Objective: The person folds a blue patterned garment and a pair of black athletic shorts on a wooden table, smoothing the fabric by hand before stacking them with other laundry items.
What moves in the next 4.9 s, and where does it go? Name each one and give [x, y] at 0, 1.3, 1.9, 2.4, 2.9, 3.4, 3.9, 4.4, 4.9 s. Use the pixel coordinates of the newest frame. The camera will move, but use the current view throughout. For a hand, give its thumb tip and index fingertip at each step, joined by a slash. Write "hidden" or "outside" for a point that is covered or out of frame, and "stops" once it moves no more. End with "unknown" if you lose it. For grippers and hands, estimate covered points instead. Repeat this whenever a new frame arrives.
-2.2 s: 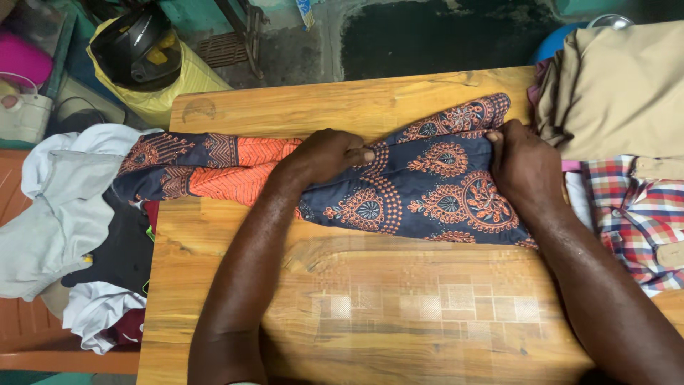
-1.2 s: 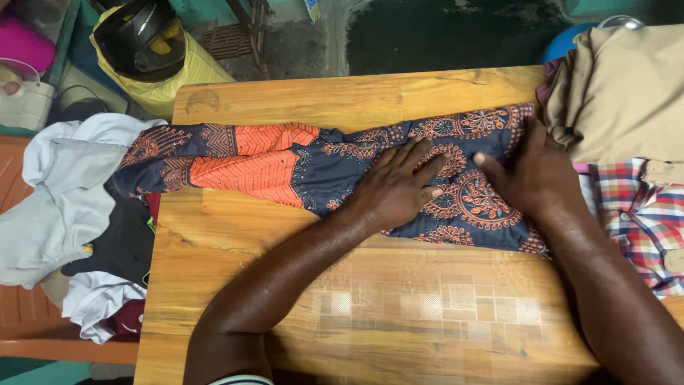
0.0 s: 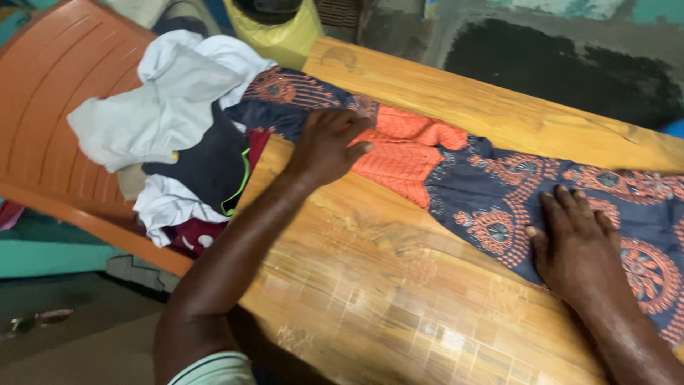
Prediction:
navy and orange patterned garment: [476, 190] [484, 200] [522, 215] [524, 224] [491, 198] [514, 214] [528, 217] [523, 213] [510, 195]
left hand: [369, 148]/[366, 125] [304, 93]/[297, 81] [368, 187]/[388, 172] [353, 139]/[330, 129] [322, 129]/[306, 113] [447, 180]/[443, 156] [445, 193]/[450, 149] [449, 211]/[453, 157] [401, 152]/[373, 112]
right hand: [525, 225]/[544, 188] [334, 196]/[339, 156] [457, 135]/[455, 112] [369, 203]/[390, 163] [377, 214]/[388, 180] [465, 179]/[430, 183] [442, 194]/[473, 154] [464, 234]/[480, 190] [459, 221]/[471, 182]

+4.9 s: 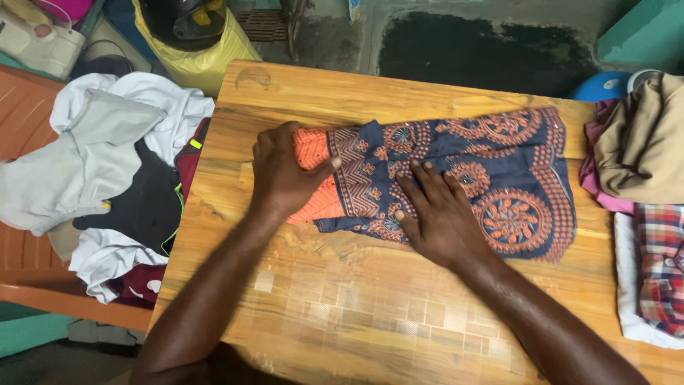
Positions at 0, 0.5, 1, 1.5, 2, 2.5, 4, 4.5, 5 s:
navy and orange patterned garment: [438, 180] [430, 167] [410, 166] [450, 153] [444, 156] [441, 155] [484, 154] stops
left hand: [331, 160]/[296, 127] [330, 165]/[272, 112] [319, 159]/[271, 87] [497, 134]/[509, 50] [387, 105]/[403, 47] [352, 118]/[375, 113] [540, 164]/[515, 110] [429, 87]/[433, 69] [448, 89]/[449, 86]
right hand: [399, 214]/[403, 175] [410, 179]/[413, 155] [444, 186]/[449, 157] [525, 137]/[466, 155] [447, 167]/[472, 169] [443, 160]/[436, 153] [547, 129]/[547, 125] [496, 155]/[501, 121] [463, 180]/[450, 159]

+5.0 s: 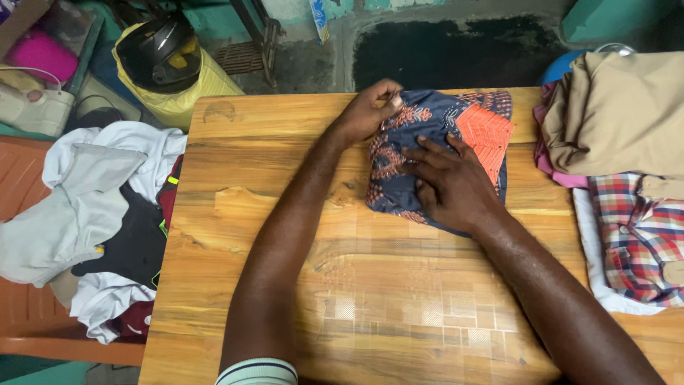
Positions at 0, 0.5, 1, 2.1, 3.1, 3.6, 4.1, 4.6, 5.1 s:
navy and orange patterned garment: [440, 157] [454, 161] [451, 161] [443, 163] [441, 155] [446, 146] [437, 146] [441, 154] [437, 155]
left hand: [401, 98]/[403, 95] [394, 110]/[388, 109] [391, 107]/[384, 110] [447, 145]/[433, 105] [467, 166]/[424, 125] [452, 170]/[433, 110] [346, 62]/[342, 61] [452, 159]/[439, 112] [428, 148]/[413, 113]
right hand: [419, 186]/[405, 167] [408, 198]/[415, 176] [412, 224]/[388, 206] [391, 222]/[387, 208] [462, 153]/[476, 148] [457, 154]/[489, 139] [424, 200]/[416, 173] [452, 155]/[482, 124] [454, 164]/[478, 130]

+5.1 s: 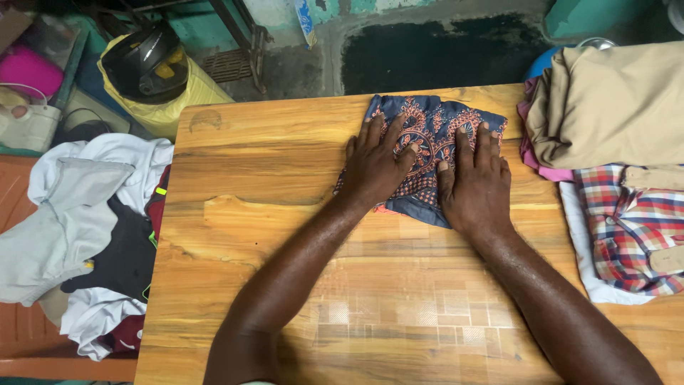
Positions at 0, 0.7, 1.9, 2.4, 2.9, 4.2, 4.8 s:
navy and orange patterned garment: [424, 155] [427, 154] [421, 161] [424, 165] [421, 167] [407, 170] [416, 165]
left hand: [416, 148]/[399, 115] [427, 163]/[406, 144] [377, 119]/[369, 136] [382, 117]/[363, 132] [366, 104]/[345, 134] [441, 171]/[408, 117] [387, 124]/[349, 109]
right hand: [441, 163]/[463, 129] [440, 174]/[438, 141] [421, 185]/[424, 160] [424, 195]/[401, 164] [421, 196]/[395, 180] [461, 165]/[444, 137] [452, 157]/[485, 127]

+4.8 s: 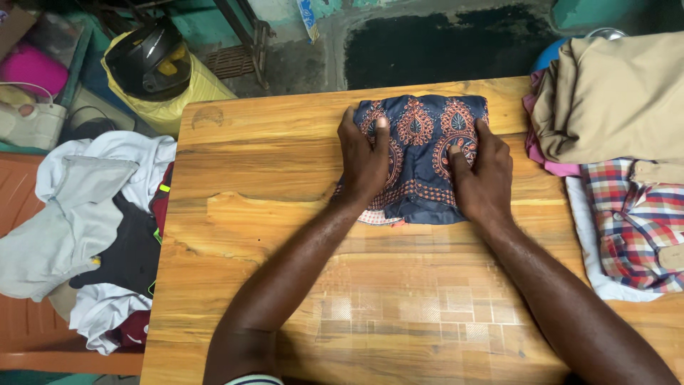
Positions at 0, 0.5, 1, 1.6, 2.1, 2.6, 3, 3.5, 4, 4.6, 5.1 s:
navy and orange patterned garment: [417, 160] [421, 158] [423, 158] [538, 155] outside [683, 235] [660, 221] outside [602, 216] stops
left hand: [387, 120]/[349, 106] [407, 160]/[384, 125] [396, 152]/[386, 117] [486, 146]/[476, 78] outside [675, 195]/outside [662, 194]/outside [665, 190]/[682, 158] [396, 222]/[398, 196] [251, 221]/[247, 190] [144, 218]/[144, 214]
right hand: [453, 152]/[485, 121] [448, 152]/[473, 145] [447, 154]/[447, 145] [578, 194]/[585, 180] outside outside [672, 207]/outside outside [402, 270]/[407, 216] [251, 248]/[240, 217] [175, 247]/[154, 229]

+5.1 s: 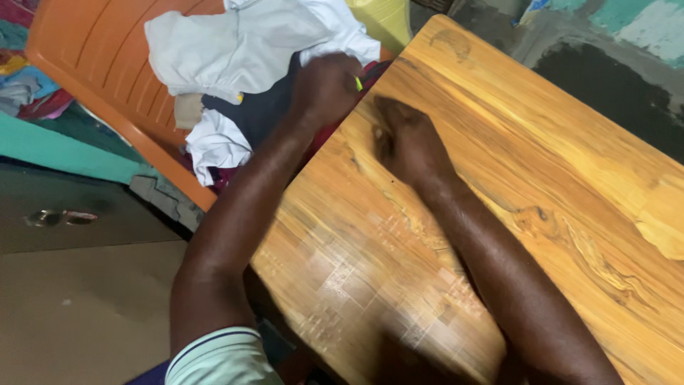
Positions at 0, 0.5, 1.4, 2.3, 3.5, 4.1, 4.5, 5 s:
black shorts with neon green stripes: [267, 109] [267, 119] [357, 107] [636, 184] [624, 198] [622, 199] [595, 234] [574, 225]
left hand: [355, 79]/[358, 76] [323, 127]/[322, 94] [404, 16]/outside [614, 257]/[596, 191] [567, 124]/[563, 113] [585, 214]/[604, 168] [653, 195]/[631, 178] [667, 177]/[661, 160]
right hand: [381, 131]/[378, 100] [376, 127]/[368, 102] [401, 123]/[420, 67] outside/[660, 226] outside [568, 247]/[595, 208] [547, 236]/[566, 217] [541, 241]/[554, 204]

